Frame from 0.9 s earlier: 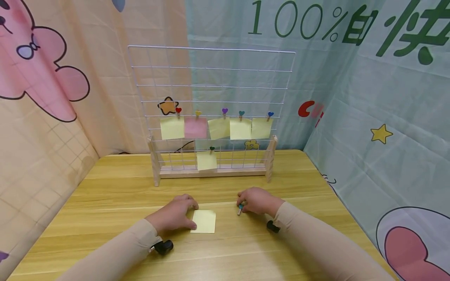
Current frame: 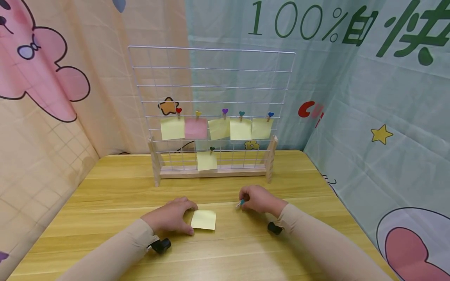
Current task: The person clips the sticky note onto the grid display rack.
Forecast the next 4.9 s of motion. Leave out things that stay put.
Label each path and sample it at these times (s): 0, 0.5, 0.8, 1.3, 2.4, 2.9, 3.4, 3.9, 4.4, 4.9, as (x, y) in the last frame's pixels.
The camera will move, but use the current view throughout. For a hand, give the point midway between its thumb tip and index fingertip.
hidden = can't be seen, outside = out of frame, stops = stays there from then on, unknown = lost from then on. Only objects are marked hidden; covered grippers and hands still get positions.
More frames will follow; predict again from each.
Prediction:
pale yellow sticky note: (204, 220) (204, 216) (204, 214) (207, 216) (204, 221) (205, 214) (209, 204) (216, 187) (222, 177) (224, 169)
small clothespin with teal heart: (240, 204) (240, 201) (241, 202) (241, 202) (241, 199) (241, 195) (242, 191) (241, 180) (241, 171) (239, 163)
left hand: (194, 224) (195, 220) (196, 219) (198, 220) (197, 217) (200, 204) (201, 196) (207, 181) (213, 170) (216, 163)
right hand: (240, 206) (241, 205) (241, 204) (241, 205) (240, 200) (241, 195) (241, 191) (241, 182) (241, 171) (240, 164)

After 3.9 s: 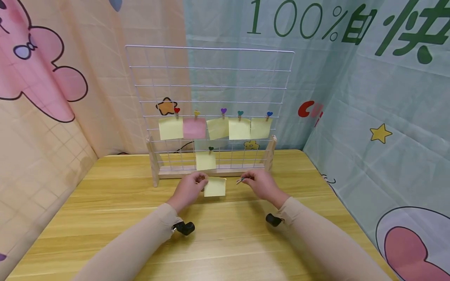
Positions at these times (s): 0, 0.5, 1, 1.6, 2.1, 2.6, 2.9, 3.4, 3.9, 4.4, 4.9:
pale yellow sticky note: (215, 187) (221, 177) (223, 169) (224, 163) stops
small clothespin with teal heart: (240, 180) (239, 171) (238, 163) (236, 156) (233, 153) (232, 151) stops
left hand: (206, 181) (211, 170) (215, 163) (216, 157) (217, 154) stops
right hand: (240, 182) (240, 171) (239, 163) (236, 156) (234, 152) (231, 150) stops

